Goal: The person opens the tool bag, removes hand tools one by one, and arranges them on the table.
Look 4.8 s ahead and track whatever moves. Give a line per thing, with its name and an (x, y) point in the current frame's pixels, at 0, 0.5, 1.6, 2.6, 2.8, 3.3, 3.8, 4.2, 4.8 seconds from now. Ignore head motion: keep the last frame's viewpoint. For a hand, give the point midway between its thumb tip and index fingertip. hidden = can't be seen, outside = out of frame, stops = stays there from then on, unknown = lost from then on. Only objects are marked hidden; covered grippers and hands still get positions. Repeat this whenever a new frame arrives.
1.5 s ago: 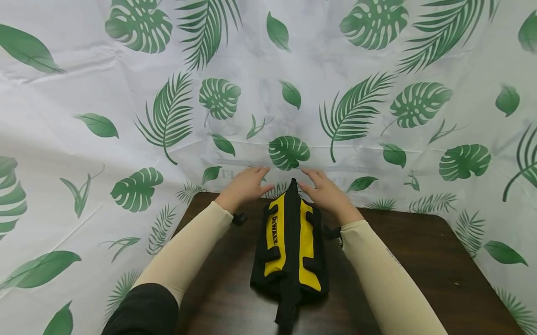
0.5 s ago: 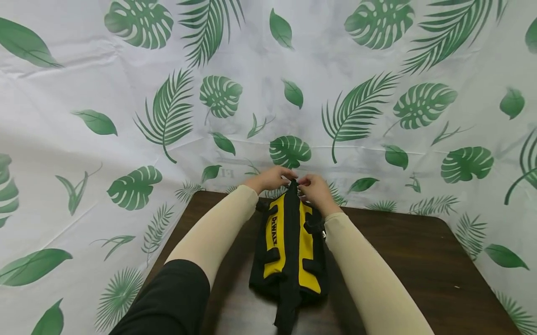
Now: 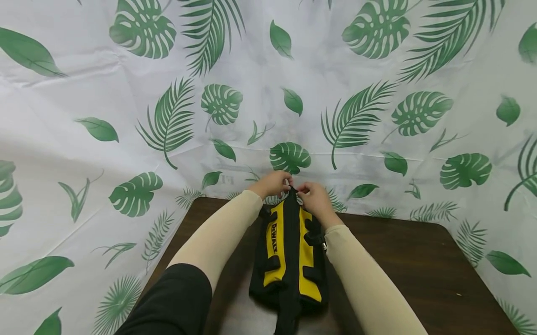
left hand: (293, 188) (292, 189) (289, 189) (290, 189) (291, 188) (296, 205) (279, 231) (266, 222) (268, 221)
right hand: (300, 193) (300, 206) (303, 258) (294, 323) (294, 323) (300, 274) (319, 250) (330, 246) (328, 244)

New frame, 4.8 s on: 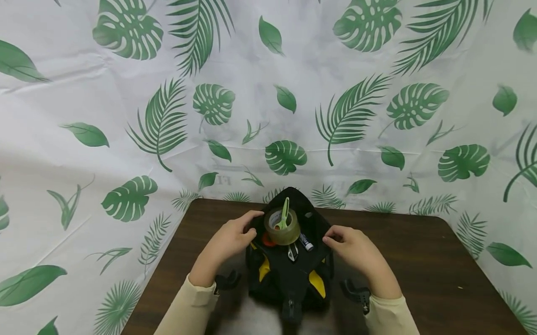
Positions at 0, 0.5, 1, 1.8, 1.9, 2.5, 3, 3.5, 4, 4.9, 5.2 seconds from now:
left hand: (264, 221) (258, 217) (252, 215) (262, 215) stops
right hand: (326, 242) (335, 235) (342, 227) (337, 228) (336, 227) (331, 228) (324, 212) (294, 195) (288, 202) (289, 208) (289, 201)

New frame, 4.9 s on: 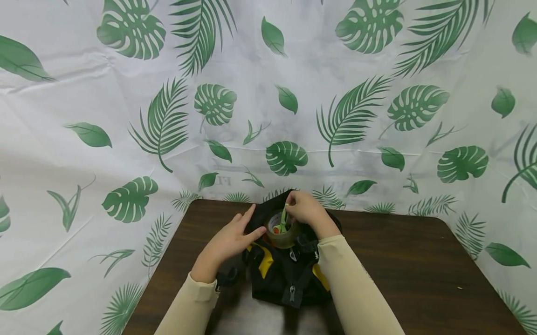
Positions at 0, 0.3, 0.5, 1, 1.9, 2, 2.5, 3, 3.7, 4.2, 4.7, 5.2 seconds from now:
light green scissors: (284, 218) (283, 215) (285, 214) (295, 217) (350, 203) (358, 205) (373, 224) (369, 229) stops
right hand: (290, 208) (290, 201) (294, 201) (312, 205) (368, 213) (375, 216) (390, 231) (375, 239) (374, 242) (376, 240) (380, 236) (378, 227)

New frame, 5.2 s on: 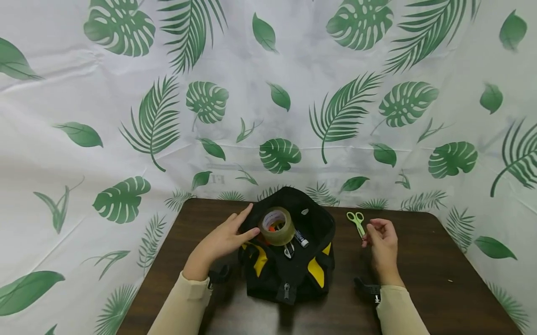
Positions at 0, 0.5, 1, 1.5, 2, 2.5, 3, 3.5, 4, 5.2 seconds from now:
wide clear packing tape roll: (278, 226) (278, 226) (278, 226) (278, 226) (278, 226) (276, 227) (277, 226) (276, 227) (285, 219) (348, 202)
right hand: (371, 222) (335, 211) (297, 204) (281, 202) (278, 209) (282, 216) (282, 217) (280, 212) (293, 204) (370, 196)

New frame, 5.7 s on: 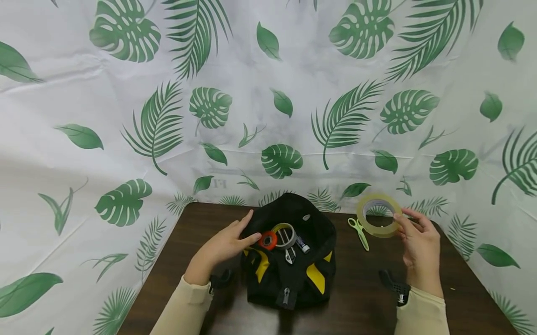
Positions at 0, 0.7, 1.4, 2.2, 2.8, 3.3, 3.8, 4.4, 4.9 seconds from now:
wide clear packing tape roll: (379, 216) (388, 233) (389, 235) (388, 232) stops
right hand: (400, 210) (406, 231) (405, 236) (405, 235) (405, 233) (403, 234) (411, 236) (410, 212) (341, 191)

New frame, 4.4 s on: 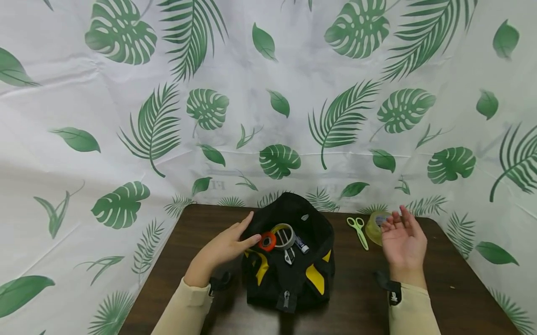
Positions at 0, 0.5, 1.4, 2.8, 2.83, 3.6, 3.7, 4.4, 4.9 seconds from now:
thin white tape roll with yellow core: (283, 236) (283, 236) (283, 236) (278, 238) (278, 238) (285, 233) (284, 231) (306, 217) (335, 213)
right hand: (408, 211) (339, 191) (282, 214) (284, 228) (284, 228) (289, 224) (291, 223) (315, 207) (355, 205)

